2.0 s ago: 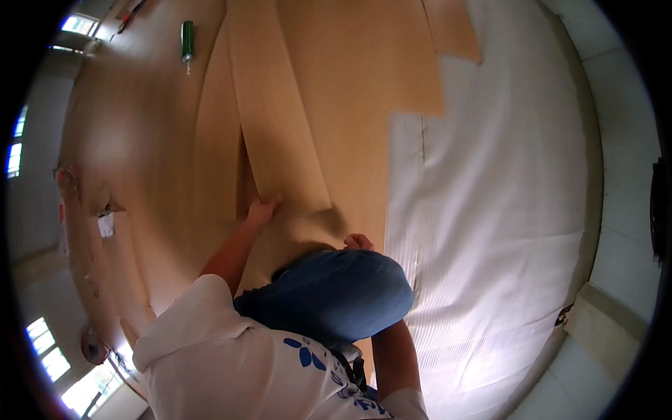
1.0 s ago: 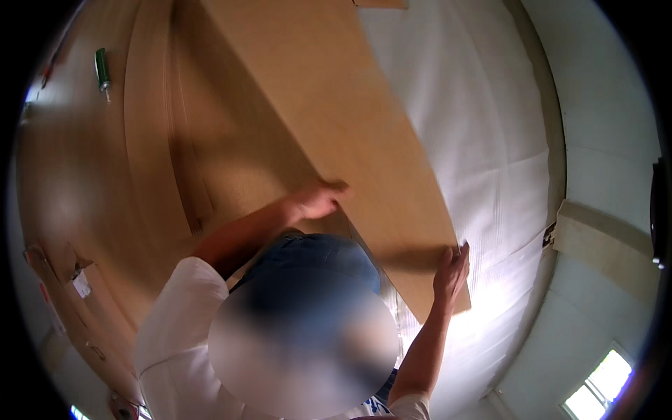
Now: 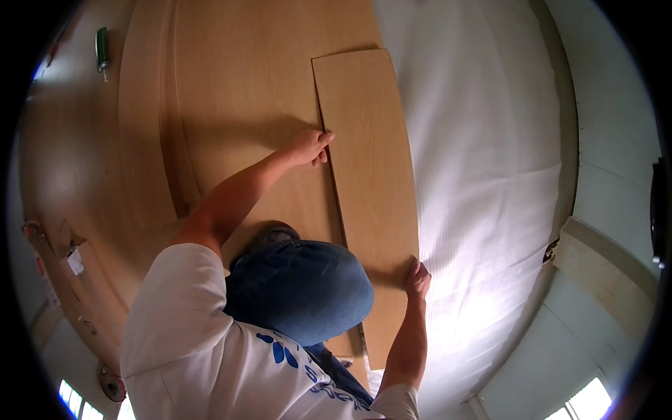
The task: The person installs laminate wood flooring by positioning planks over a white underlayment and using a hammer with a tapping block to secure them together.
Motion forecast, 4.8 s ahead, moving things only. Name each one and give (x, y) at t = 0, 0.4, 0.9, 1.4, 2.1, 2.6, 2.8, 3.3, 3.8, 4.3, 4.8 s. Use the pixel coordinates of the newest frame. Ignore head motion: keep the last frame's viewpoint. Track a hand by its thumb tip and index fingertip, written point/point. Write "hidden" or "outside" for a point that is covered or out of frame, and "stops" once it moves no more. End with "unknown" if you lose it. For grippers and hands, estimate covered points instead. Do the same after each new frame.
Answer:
light wood laminate plank: (375, 189) (375, 190) (365, 208) (379, 242) (385, 264) (382, 263) (384, 262) (382, 263) (388, 253) (388, 264) (380, 265)
left hand: (333, 134)/(329, 145) (333, 143)/(322, 142) (412, 176)/(397, 166) (408, 151)/(398, 145) (388, 192)/(414, 184) (383, 185)/(409, 178) (383, 185)/(411, 177) (379, 181)/(408, 170) (389, 172)/(413, 161) (386, 170)/(411, 159) (382, 166)/(410, 151)
right hand: (417, 259)/(413, 269) (414, 259)/(413, 270) (404, 264)/(404, 271) (407, 283)/(406, 290) (414, 275)/(410, 280) (414, 273)/(408, 279) (415, 274)/(409, 280) (417, 278)/(409, 285) (404, 283)/(418, 281) (402, 308)/(412, 308) (400, 269)/(400, 274)

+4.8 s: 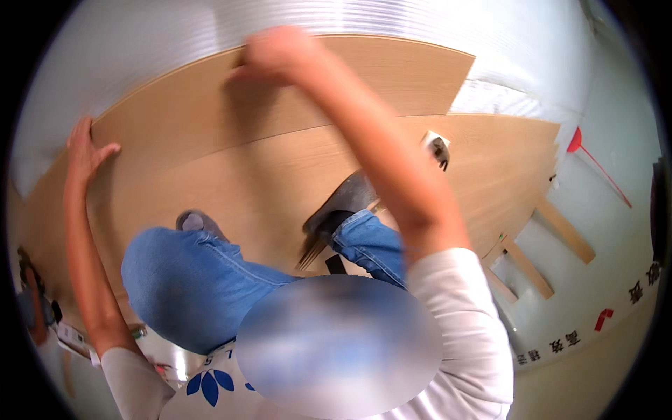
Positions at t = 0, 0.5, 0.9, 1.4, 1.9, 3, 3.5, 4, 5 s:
light wood laminate plank: (247, 97) (254, 101) (242, 101) (212, 86) (166, 116) (158, 125) (170, 110) stops
left hand: (113, 145)/(93, 119) (118, 146)/(95, 122) (269, 87)/(244, 65) (217, 57)/(208, 62) (137, 84)/(135, 99) (114, 103)/(113, 120) (124, 84)/(126, 98) (121, 86)/(118, 108) (117, 94)/(117, 112)
right hand: (236, 78)/(265, 62) (210, 91)/(240, 66) (401, 63)/(422, 50) (351, 50)/(382, 37) (273, 58)/(315, 37) (250, 66)/(288, 42) (258, 54)/(292, 36) stops

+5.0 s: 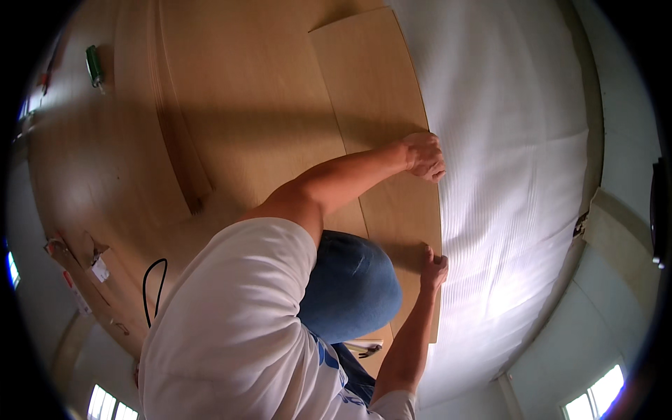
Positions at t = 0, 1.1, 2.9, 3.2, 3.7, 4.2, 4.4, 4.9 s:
light wood laminate plank: (399, 187) (400, 186) (404, 263) (403, 262) (397, 242) (394, 228) (399, 230) (389, 197)
claw hammer with yellowish handle: (360, 349) (360, 349) (360, 349) (360, 349) (367, 346) (362, 351) (357, 342) (430, 344)
white tapping block: (361, 344) (361, 344) (361, 344) (361, 344) (361, 344) (362, 343) (365, 343) (429, 318)
left hand: (438, 170)/(425, 166) (434, 165)/(428, 161) (387, 159)/(424, 145) (385, 154)/(424, 139) (386, 167)/(423, 143) (386, 181)/(421, 157) (387, 183)/(422, 159) (432, 169)/(424, 162)
right hand: (427, 248)/(435, 260) (452, 293)/(463, 292) (417, 324)/(432, 319) (417, 323)/(433, 317) (382, 335)/(389, 336) (349, 339)/(353, 340) (352, 343)/(358, 343) (416, 330)/(424, 329)

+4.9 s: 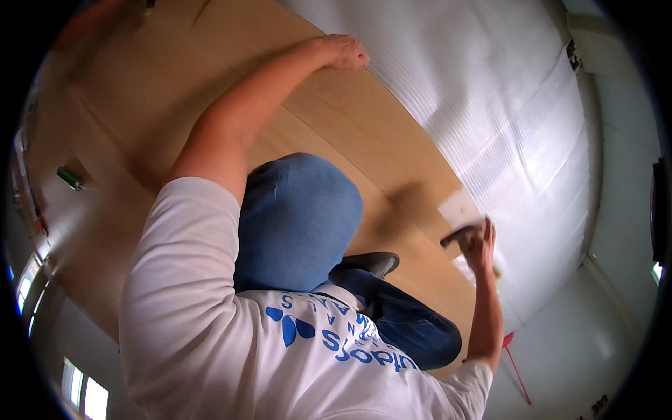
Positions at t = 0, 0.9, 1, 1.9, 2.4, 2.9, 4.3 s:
light wood laminate plank: (341, 110) (367, 129) stops
claw hammer with yellowish handle: (474, 244) (405, 84) (406, 84) (450, 67) (488, 83) (502, 103) (453, 64)
white tapping block: (462, 215) (391, 61) (393, 60) (394, 73) (406, 86) (415, 102) (403, 84)
left hand: (362, 61)/(356, 61) (386, 60)/(395, 34) (387, 60)/(396, 34) (383, 70)/(392, 35) (383, 70)/(393, 37) (381, 71)/(389, 40) (400, 70)/(400, 60)
right hand: (461, 239)/(469, 234) (406, 109)/(419, 97) (407, 108)/(421, 97) (473, 82)/(477, 73) (479, 86)/(484, 80) (467, 90)/(473, 84) (462, 89)/(468, 81)

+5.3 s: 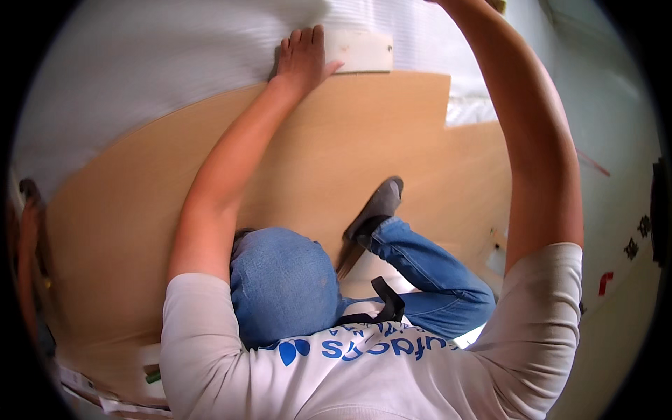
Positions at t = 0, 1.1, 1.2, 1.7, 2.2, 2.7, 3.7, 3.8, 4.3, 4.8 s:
claw hammer with yellowish handle: (496, 5) (458, 54) (456, 84) (354, 123) (364, 108) (415, 36) (443, 95) (450, 113) (452, 119) (447, 91)
white tapping block: (352, 51) (399, 48) (399, 48) (399, 48) (399, 48) (391, 43) (439, 76) (449, 99) (461, 104) (456, 79)
left hand: (335, 62)/(315, 28) (255, 43)/(237, 26) (149, 99)/(125, 104) unknown
right hand: outside (447, 56)/(455, 54) (438, 75)/(444, 72) (346, 128)/(345, 117) (352, 114)/(353, 106) (407, 46)/(407, 37) (436, 96)/(438, 82) (439, 120)/(444, 103) (449, 122)/(453, 113) (442, 92)/(447, 88)

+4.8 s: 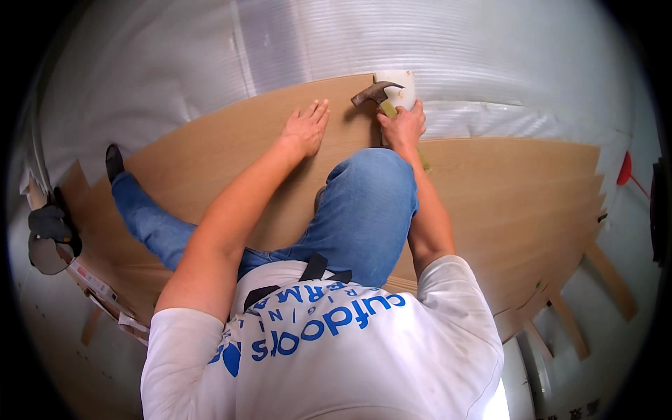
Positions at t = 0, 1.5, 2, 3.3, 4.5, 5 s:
claw hammer with yellowish handle: (392, 113) (456, 143) (450, 135) hidden hidden hidden
white tapping block: (397, 97) (397, 109) (399, 105) (408, 110) (402, 109) (401, 111)
left hand: (316, 134)/(326, 109) (362, 137)/(382, 123) (369, 136)/(388, 122) (381, 139)/(397, 123) (368, 134)/(391, 117) (363, 137)/(389, 120)
right hand: (379, 114)/(397, 110) (443, 137)/(446, 136) (443, 132)/(446, 129) unknown

